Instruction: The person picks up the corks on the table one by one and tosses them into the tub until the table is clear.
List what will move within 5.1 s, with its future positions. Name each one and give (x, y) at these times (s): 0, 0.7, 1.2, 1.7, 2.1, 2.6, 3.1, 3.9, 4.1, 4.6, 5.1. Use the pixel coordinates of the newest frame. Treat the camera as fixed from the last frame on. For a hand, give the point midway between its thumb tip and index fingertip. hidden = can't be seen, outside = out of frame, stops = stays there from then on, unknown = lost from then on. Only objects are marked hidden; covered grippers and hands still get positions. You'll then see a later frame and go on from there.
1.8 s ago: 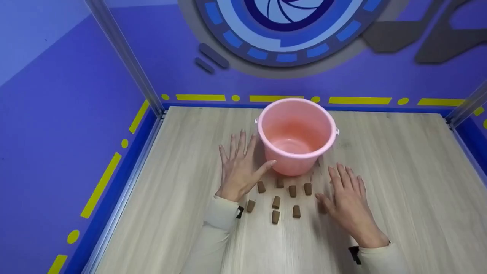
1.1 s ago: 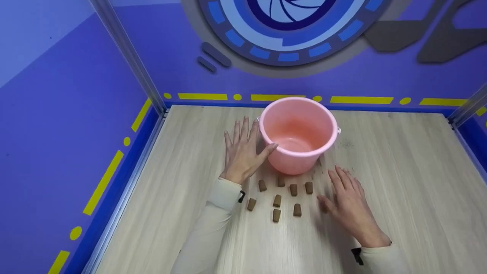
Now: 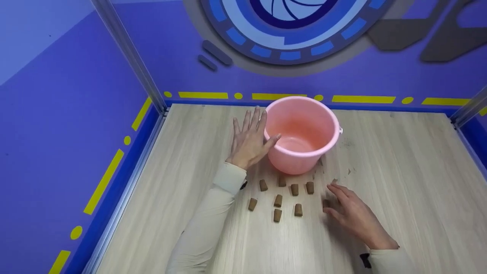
brown cork: hidden hidden hidden hidden (333, 199) (333, 199) (333, 199) (335, 198) (336, 197) (337, 189) (338, 181)
right hand: (329, 199) (330, 207) (328, 208) (332, 204) (335, 203) (336, 203) (334, 202) (337, 200) (337, 199) (337, 192) (339, 184)

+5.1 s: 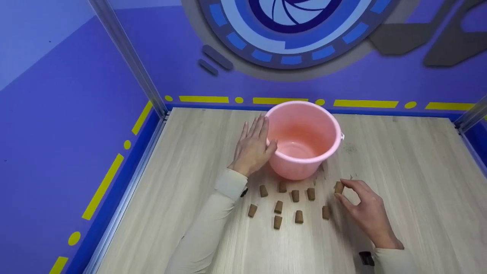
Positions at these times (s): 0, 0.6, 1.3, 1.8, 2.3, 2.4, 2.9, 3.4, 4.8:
brown cork: (339, 187) (341, 178) (340, 168) (338, 159) (332, 151) (331, 149) (323, 144) (320, 144) hidden
right hand: (340, 191) (343, 182) (342, 172) (339, 164) (334, 155) (332, 153) (324, 148) stops

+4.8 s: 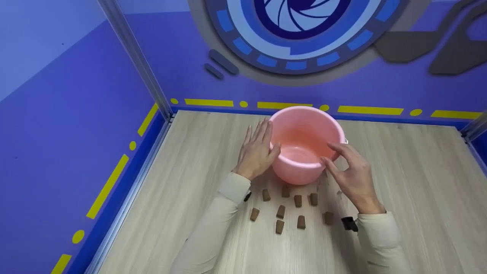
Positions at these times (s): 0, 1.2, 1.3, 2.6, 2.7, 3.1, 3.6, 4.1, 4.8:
brown cork: (329, 218) (329, 218) (329, 218) (329, 218) (329, 218) (328, 216) (328, 217) (327, 212) (329, 192)
right hand: (328, 155) (340, 180) (340, 183) (326, 210) (327, 212) (327, 218) (327, 219) (326, 214) (328, 195)

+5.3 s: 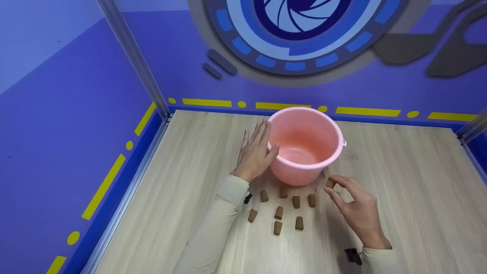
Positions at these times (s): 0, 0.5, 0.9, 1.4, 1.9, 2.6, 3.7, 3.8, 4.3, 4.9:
brown cork: (330, 183) (330, 174) (327, 167) (327, 160) (321, 154) (321, 155) (281, 153) stops
right hand: (329, 186) (329, 178) (328, 171) (327, 163) (323, 158) (322, 157) (334, 170) (334, 172) (331, 181) (318, 192)

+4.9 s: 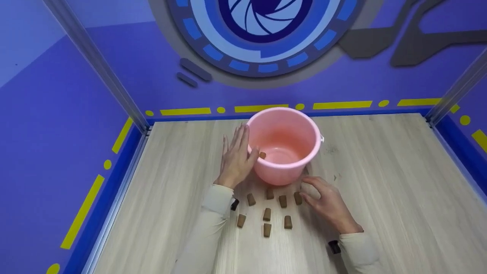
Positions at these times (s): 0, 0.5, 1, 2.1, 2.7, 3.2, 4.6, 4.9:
brown cork: (298, 198) (298, 198) (299, 197) (300, 193) (306, 183) (309, 176) (307, 154) (300, 149)
right hand: (303, 189) (301, 196) (300, 198) (302, 196) (309, 186) (312, 181) (311, 157) (306, 153)

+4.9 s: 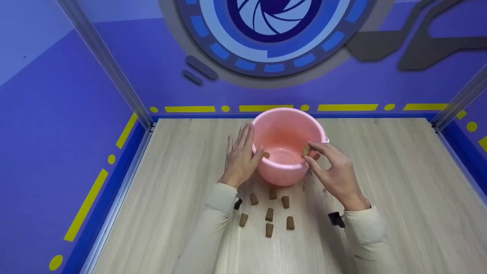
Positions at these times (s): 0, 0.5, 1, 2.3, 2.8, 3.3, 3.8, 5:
brown cork: (307, 151) (303, 155) (285, 157) stops
right hand: (310, 155) (306, 153) (309, 154) (320, 139) (318, 134) stops

